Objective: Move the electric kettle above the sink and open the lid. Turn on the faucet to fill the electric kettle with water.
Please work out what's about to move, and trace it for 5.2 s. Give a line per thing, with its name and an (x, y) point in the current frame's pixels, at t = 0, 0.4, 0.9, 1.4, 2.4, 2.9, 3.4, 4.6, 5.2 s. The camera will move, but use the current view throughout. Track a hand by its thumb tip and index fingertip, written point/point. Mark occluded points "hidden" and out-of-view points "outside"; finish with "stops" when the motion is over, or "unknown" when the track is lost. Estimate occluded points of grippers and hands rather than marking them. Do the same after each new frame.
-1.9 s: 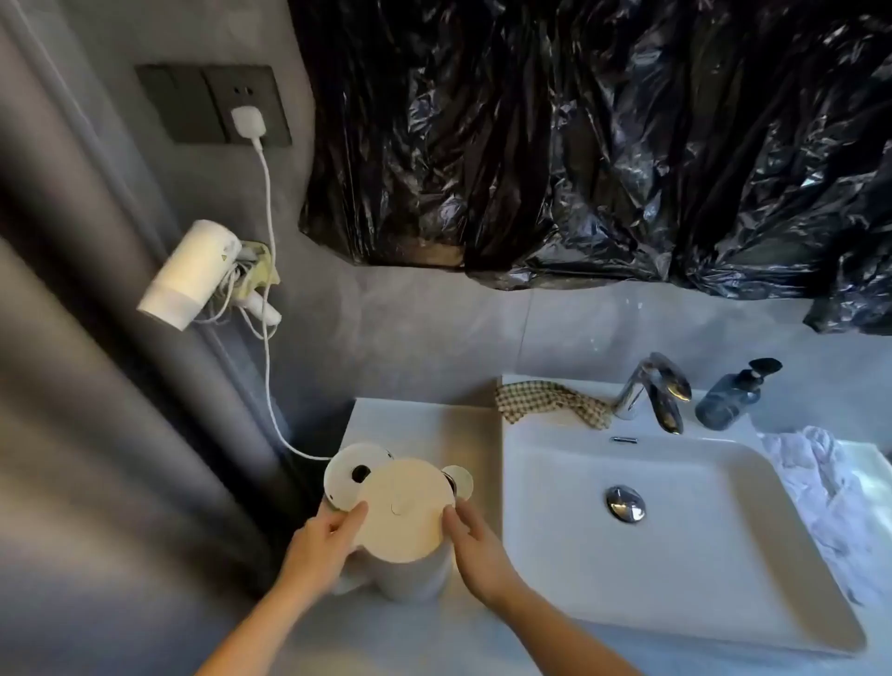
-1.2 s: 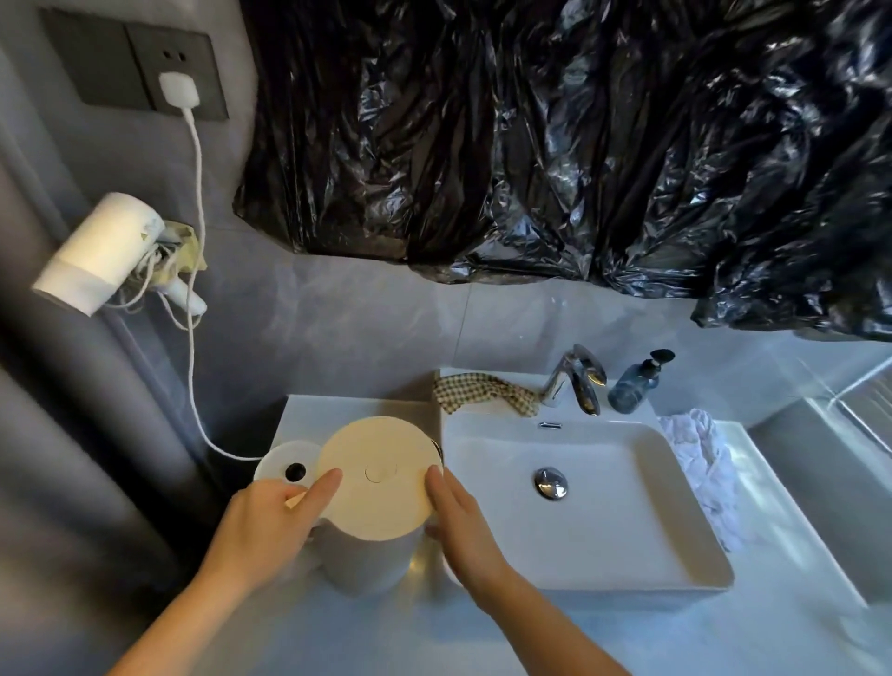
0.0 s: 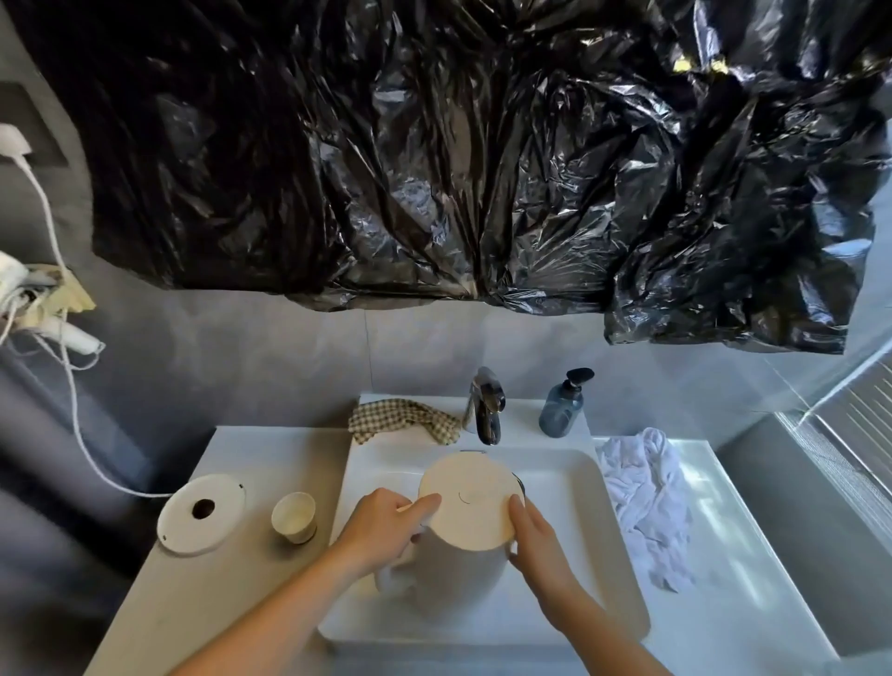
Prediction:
white electric kettle with hinged lid: (463, 537) (463, 536) (475, 539) (472, 541) (471, 552) (459, 549) (457, 540) (484, 504) (487, 514)
left hand: (437, 496)/(408, 540) (451, 502)/(427, 482) (500, 551)/(471, 487) (501, 552)/(471, 486) (468, 501)/(478, 427) (419, 506)/(405, 473) (389, 455)/(394, 483) (427, 407)/(434, 435) (420, 418)/(431, 446)
right hand: (513, 495)/(495, 483) (509, 497)/(490, 492) (517, 498)/(497, 487) (517, 497)/(498, 484) (502, 514)/(494, 480) (501, 508)/(497, 487) (502, 494)/(491, 480) (534, 434)/(523, 430) (527, 411)/(535, 400)

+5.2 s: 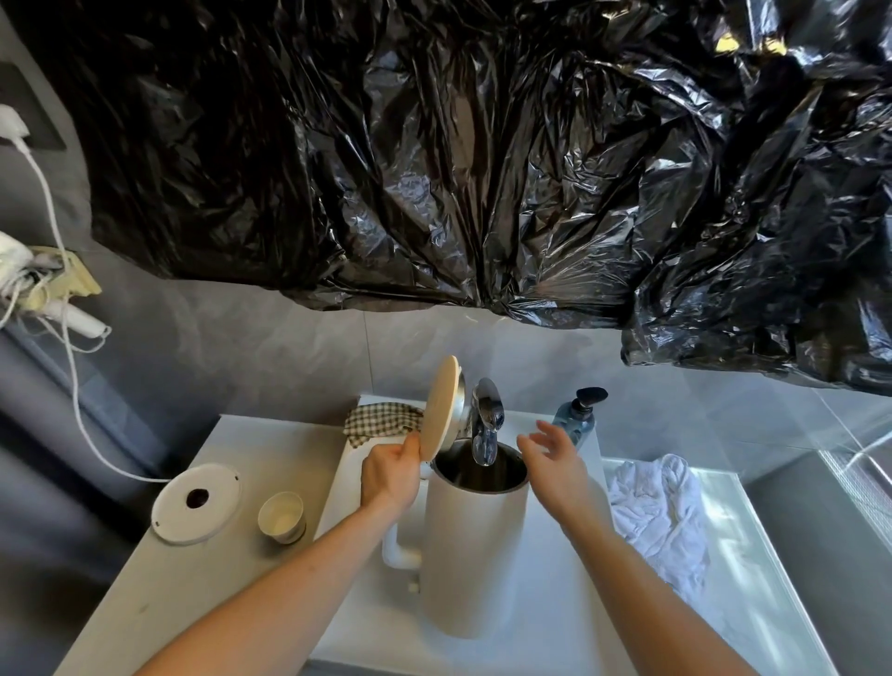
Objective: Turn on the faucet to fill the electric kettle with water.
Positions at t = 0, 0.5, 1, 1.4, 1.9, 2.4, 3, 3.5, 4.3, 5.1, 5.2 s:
left hand: (410, 430)/(420, 461) (406, 435)/(416, 464) (406, 432)/(416, 463) (406, 432)/(417, 466) (410, 433)/(419, 463) (402, 438)/(415, 470) (405, 437)/(419, 471) (404, 439)/(419, 470) (407, 447)/(419, 482) stops
right hand: (524, 433)/(537, 420) (493, 419)/(492, 417) (493, 404)/(490, 406) (494, 394)/(491, 398) (498, 402)/(497, 398) (530, 421)/(529, 406) (526, 503)/(524, 485) (529, 503)/(522, 488) (534, 515)/(524, 497) stops

